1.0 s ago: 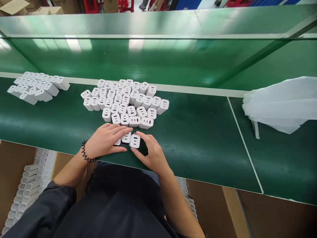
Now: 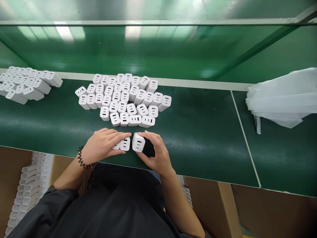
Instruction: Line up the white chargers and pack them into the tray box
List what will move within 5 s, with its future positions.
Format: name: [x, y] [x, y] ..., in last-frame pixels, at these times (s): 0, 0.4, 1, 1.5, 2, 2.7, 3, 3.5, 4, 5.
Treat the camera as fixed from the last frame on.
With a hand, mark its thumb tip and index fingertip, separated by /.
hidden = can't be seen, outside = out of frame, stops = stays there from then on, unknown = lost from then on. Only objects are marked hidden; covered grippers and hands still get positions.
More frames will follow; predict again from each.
white charger: hidden hidden [106, 140] [106, 140] [107, 141] [109, 144] [119, 139] stops
white charger: [116, 145] [115, 143] [115, 143] [115, 142] [115, 142] [117, 143] [126, 138] stops
white charger: [125, 143] [125, 143] [125, 143] [125, 143] [125, 144] [126, 143] [136, 138] stops
white charger: [138, 143] [135, 143] [134, 143] [134, 144] [134, 145] [135, 146] [145, 140] [147, 140] [146, 139] [161, 138]
left hand: [126, 151]/[129, 135] [125, 157]/[128, 134] [107, 153]/[104, 126] [106, 148]/[106, 129] [107, 148]/[108, 131] [121, 153]/[121, 135] [130, 147]/[130, 130] [130, 149]/[131, 130] [129, 147]/[129, 131] [128, 146]/[130, 131]
right hand: [138, 147]/[144, 133] [135, 148]/[139, 130] [127, 153]/[129, 128] [128, 149]/[130, 128] [128, 149]/[130, 129] [126, 149]/[126, 130] [135, 144]/[134, 125] [139, 148]/[139, 125] [140, 145]/[140, 123] [150, 142]/[162, 120]

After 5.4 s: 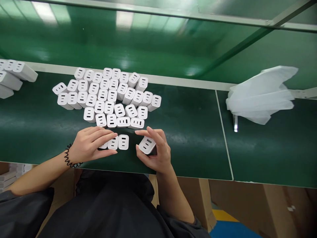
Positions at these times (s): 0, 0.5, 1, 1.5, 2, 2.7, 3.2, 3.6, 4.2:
white charger: [147, 145] [151, 147] [152, 146] [155, 147] [160, 149] [144, 147] [136, 145] [134, 145] [133, 145]
right hand: [138, 144]/[148, 128] [140, 145]/[145, 137] [141, 146]/[147, 150] [144, 150]/[152, 150] [160, 151]/[160, 153] [139, 154]/[141, 143] [137, 149]/[130, 133] [133, 150]/[127, 130] [130, 151]/[124, 131]

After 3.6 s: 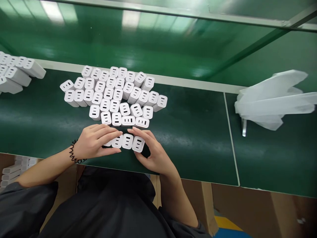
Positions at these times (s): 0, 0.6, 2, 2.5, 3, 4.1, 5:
left hand: [120, 150]/[121, 133] [119, 150]/[122, 133] [119, 150]/[121, 133] [78, 165]/[111, 124] [69, 137]/[107, 119] [111, 159]/[116, 129] [120, 152]/[122, 134]

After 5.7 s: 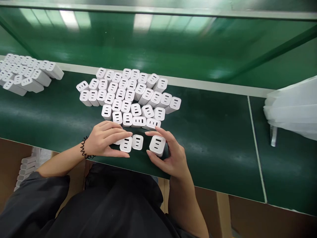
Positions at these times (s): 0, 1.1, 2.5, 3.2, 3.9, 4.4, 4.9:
white charger: [126, 144] [125, 147] [124, 163] [124, 162] [123, 161] [123, 161] [138, 164]
white charger: [158, 145] [156, 147] [134, 164] [134, 164] [134, 164] [134, 164] [150, 170]
left hand: [131, 157]/[132, 135] [129, 161]/[130, 137] [127, 172]/[134, 157] [127, 175]/[135, 156] [126, 175]/[129, 154] [125, 177]/[129, 154] [121, 177]/[126, 148]
right hand: [149, 149]/[156, 127] [147, 148]/[157, 128] [129, 164]/[130, 151] [135, 170]/[138, 156] [131, 171]/[135, 156] [125, 170]/[132, 153] [135, 168]/[143, 153]

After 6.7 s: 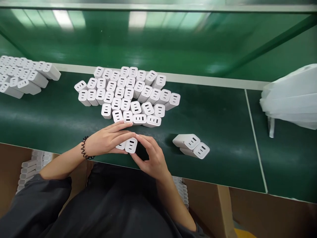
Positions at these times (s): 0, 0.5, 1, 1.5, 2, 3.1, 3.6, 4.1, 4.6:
white charger: [188, 141] [188, 141] [188, 141] [164, 146] [141, 149] stops
white charger: [199, 150] [199, 150] [199, 150] [177, 153] [151, 153] stops
left hand: [129, 152]/[135, 134] [128, 159]/[139, 133] [129, 159]/[136, 134] [130, 153]/[136, 135] [131, 154]/[137, 136] [130, 157]/[139, 136] [93, 138]/[118, 112] [100, 135]/[121, 113] [106, 137]/[122, 114]
right hand: [134, 150]/[135, 135] [132, 150]/[134, 133] [152, 151]/[156, 140] [158, 150]/[165, 135] [137, 155]/[138, 138] [137, 157]/[144, 136] stops

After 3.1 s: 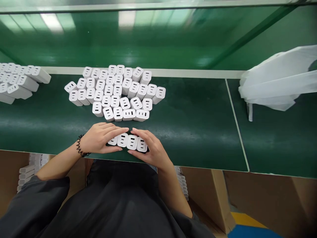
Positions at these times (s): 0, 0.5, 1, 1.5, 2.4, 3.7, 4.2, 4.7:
white charger: hidden [102, 136] [102, 136] [102, 136] [103, 136] hidden hidden [108, 157]
white charger: [112, 140] [112, 138] [112, 138] [112, 138] [112, 138] hidden hidden [105, 146]
white charger: [132, 142] [131, 143] [131, 142] [132, 142] [132, 142] [130, 140] [127, 138] [96, 122]
white charger: [122, 140] [122, 140] [122, 140] [122, 140] [122, 140] [121, 141] [119, 135] [102, 136]
left hand: [122, 150]/[128, 129] [82, 133]/[106, 109] [89, 131]/[109, 109] [94, 131]/[110, 110] [101, 133]/[114, 113] [130, 154]/[133, 129] [128, 147]/[134, 128] [77, 125]/[107, 114]
right hand: [129, 150]/[132, 129] [129, 150]/[130, 130] [129, 149]/[130, 130] [129, 149]/[131, 129] [130, 149]/[131, 129] [138, 149]/[136, 133] [138, 149]/[139, 133] [143, 150]/[150, 137]

